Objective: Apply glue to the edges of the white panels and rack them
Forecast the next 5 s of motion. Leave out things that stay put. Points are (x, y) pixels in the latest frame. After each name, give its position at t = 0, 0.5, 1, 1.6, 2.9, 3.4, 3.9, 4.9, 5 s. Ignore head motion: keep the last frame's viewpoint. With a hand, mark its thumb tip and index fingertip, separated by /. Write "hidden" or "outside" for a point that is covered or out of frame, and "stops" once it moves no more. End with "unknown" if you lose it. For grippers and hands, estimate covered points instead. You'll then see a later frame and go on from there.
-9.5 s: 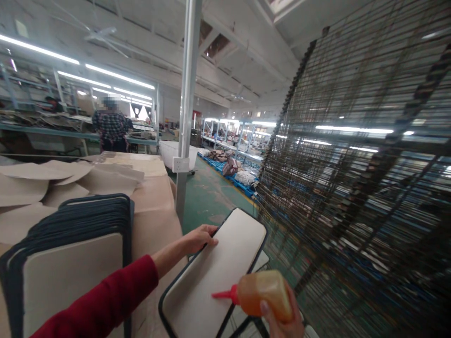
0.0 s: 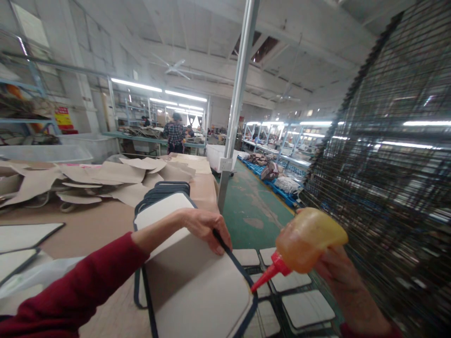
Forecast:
glue squeeze bottle with red nozzle: hidden (305, 240) (317, 246) (320, 248) (342, 278) (368, 293) (396, 309) (367, 291) (367, 294)
white panel with dark border: (194, 277) (194, 274) (193, 267) (192, 269) (199, 258) (214, 257) (232, 273) (234, 265) (233, 268)
left hand: (225, 260)/(230, 261) (222, 258)/(230, 255) (223, 241)/(223, 243) (221, 231)/(215, 237) (229, 223)/(229, 230) (244, 222)/(244, 228) (255, 227)/(252, 231) (254, 220)/(248, 224) (254, 219)/(248, 224)

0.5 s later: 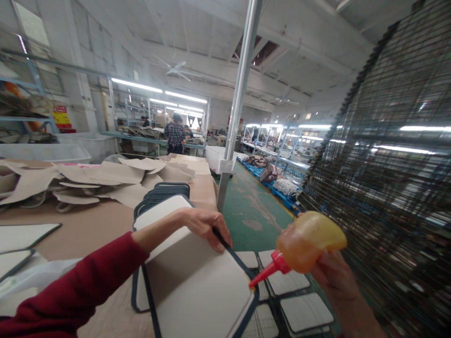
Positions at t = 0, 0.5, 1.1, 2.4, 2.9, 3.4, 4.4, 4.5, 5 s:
glue squeeze bottle with red nozzle: (306, 243) (317, 249) (320, 251) (342, 282) (367, 296) (394, 312) (367, 295) (367, 298) (379, 318)
white panel with dark border: (194, 277) (192, 269) (191, 272) (200, 260) (216, 260) (235, 276) (233, 265) (233, 267) (235, 280)
left hand: (223, 261)/(230, 258) (224, 244)/(224, 246) (221, 233)/(216, 240) (229, 226)/(230, 232) (245, 224)/(244, 230) (255, 230)/(251, 233) (254, 222)/(248, 226) (254, 222)/(248, 227) (258, 225)/(250, 228)
right hand: (321, 246)/(305, 217) (326, 252)/(321, 229) (323, 257)/(329, 239) (338, 293)/(331, 287) unknown

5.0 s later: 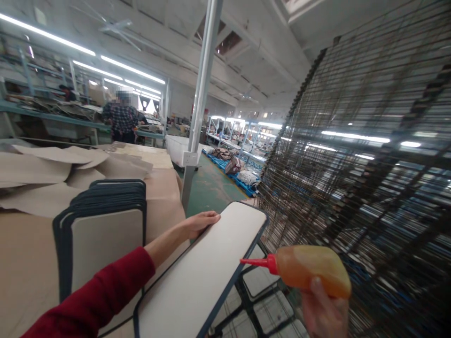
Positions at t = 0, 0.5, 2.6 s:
glue squeeze bottle with red nozzle: (309, 269) (314, 282) (302, 290)
white panel with dark border: (203, 274) (213, 274) (215, 238)
left hand: (225, 217)/(217, 220) (232, 215)/(223, 218) (213, 204)/(214, 206)
right hand: (304, 273)/(309, 269) (306, 292)/(308, 288) (295, 302)/(302, 292)

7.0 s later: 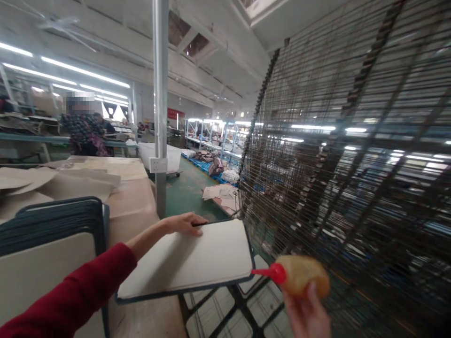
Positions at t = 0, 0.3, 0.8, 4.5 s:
glue squeeze bottle with red nozzle: hidden (317, 259) (315, 263) (288, 276)
white panel with dark border: (192, 259) (192, 266) (195, 264) (182, 287)
left hand: (204, 236)/(211, 235) (207, 241)/(214, 243) (209, 238)/(218, 241) (196, 245)/(205, 244)

